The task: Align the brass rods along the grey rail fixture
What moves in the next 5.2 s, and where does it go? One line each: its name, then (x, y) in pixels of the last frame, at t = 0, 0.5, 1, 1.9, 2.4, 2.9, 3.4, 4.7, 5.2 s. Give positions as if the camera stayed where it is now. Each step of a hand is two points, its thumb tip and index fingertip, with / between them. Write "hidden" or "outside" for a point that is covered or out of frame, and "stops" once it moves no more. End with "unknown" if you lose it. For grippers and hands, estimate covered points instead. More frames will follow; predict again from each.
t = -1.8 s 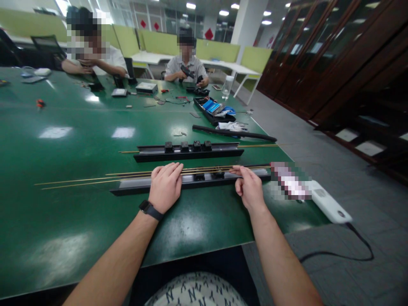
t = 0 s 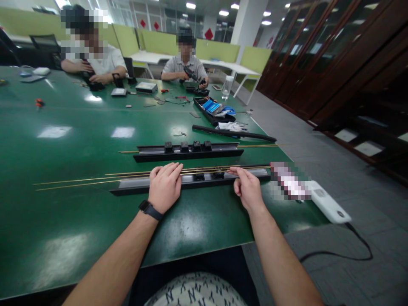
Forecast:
right hand: (237, 167)/(231, 169) (238, 167)/(232, 169) (237, 167)/(230, 169) (236, 168)/(229, 169) (243, 165)/(236, 167) (244, 164)/(237, 167) (247, 164)/(240, 167) (236, 168)/(229, 169) (236, 168)/(228, 168)

